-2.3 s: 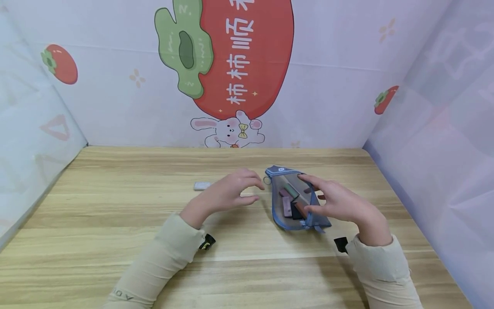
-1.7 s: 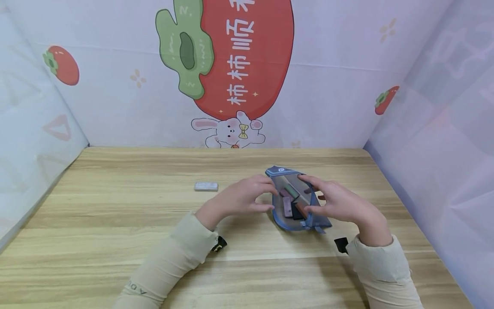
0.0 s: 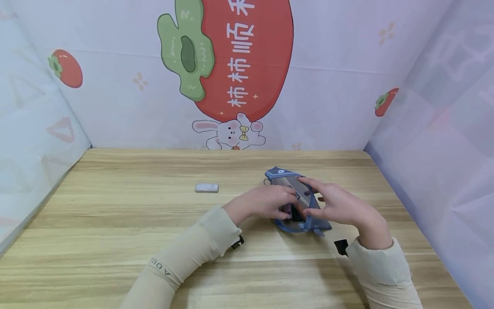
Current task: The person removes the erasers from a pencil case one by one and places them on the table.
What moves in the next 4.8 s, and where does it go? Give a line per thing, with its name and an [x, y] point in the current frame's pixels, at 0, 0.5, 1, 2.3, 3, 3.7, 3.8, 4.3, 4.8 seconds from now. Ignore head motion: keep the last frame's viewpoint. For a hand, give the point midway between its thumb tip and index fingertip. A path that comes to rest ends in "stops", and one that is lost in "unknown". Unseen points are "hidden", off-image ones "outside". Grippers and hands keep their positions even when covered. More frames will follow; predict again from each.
light purple eraser: [287, 209] [287, 210] [286, 211] [285, 218] [285, 217] [283, 217] [282, 217] [279, 217] [275, 217]
left hand: [296, 215] [294, 216] [289, 213] [286, 220] [284, 218] [284, 218] [284, 219] [278, 218] [275, 219]

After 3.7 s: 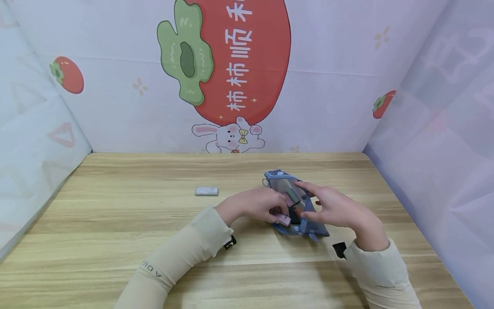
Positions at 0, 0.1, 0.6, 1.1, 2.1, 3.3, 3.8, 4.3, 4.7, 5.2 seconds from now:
light purple eraser: [283, 219] [282, 219] [278, 219] [275, 219] [262, 215] [237, 209] [228, 206] [220, 203] [213, 200] [207, 199]
left hand: [284, 220] [283, 221] [277, 220] [274, 221] [264, 219] [238, 212] [229, 210] [220, 207] [215, 205] [209, 204]

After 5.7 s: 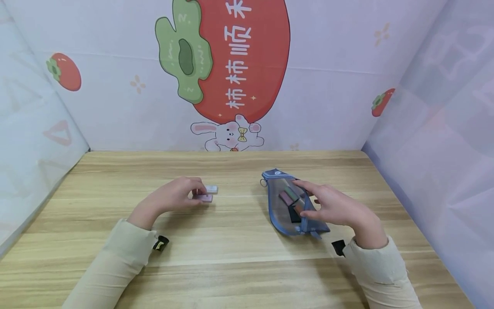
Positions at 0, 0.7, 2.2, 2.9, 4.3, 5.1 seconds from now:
left hand: [204, 202] [199, 202] [198, 206] [201, 203] [229, 201] [245, 202]

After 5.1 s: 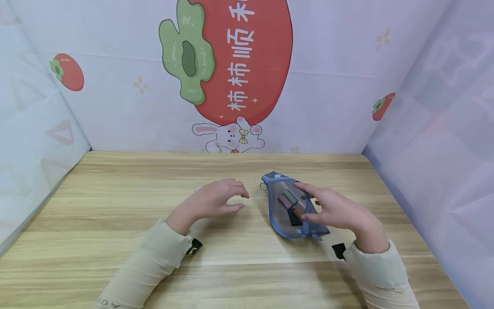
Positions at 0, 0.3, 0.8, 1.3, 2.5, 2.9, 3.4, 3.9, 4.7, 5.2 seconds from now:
left hand: [245, 204] [252, 203] [262, 205] [274, 205] [295, 211] [299, 213] [302, 215] [301, 216] [297, 218] [296, 221]

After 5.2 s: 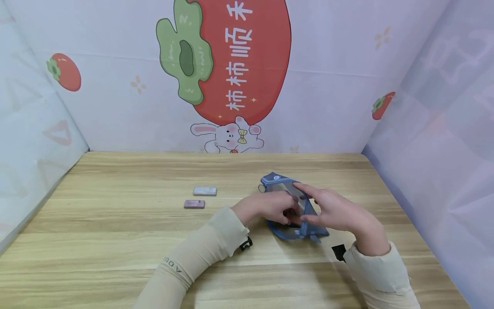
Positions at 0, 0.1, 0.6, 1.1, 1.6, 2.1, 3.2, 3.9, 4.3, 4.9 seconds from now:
orange-brown eraser: [295, 219] [295, 220] [295, 221] [294, 222] [293, 223] [291, 223] [285, 220] [279, 218] [276, 217] [271, 215]
left hand: [296, 221] [296, 223] [297, 224] [293, 224] [292, 224] [289, 224] [284, 222] [279, 219] [276, 219] [271, 217]

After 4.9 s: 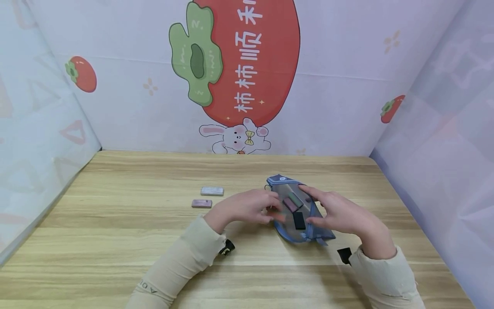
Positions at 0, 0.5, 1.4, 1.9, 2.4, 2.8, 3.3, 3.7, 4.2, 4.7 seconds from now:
orange-brown eraser: [277, 216] [272, 215] [259, 213] [250, 210] [240, 211] [232, 208] [224, 210] [220, 212] [213, 213] [206, 213]
left hand: [277, 218] [271, 217] [259, 216] [249, 214] [240, 215] [231, 212] [223, 214] [218, 216] [211, 218] [205, 217]

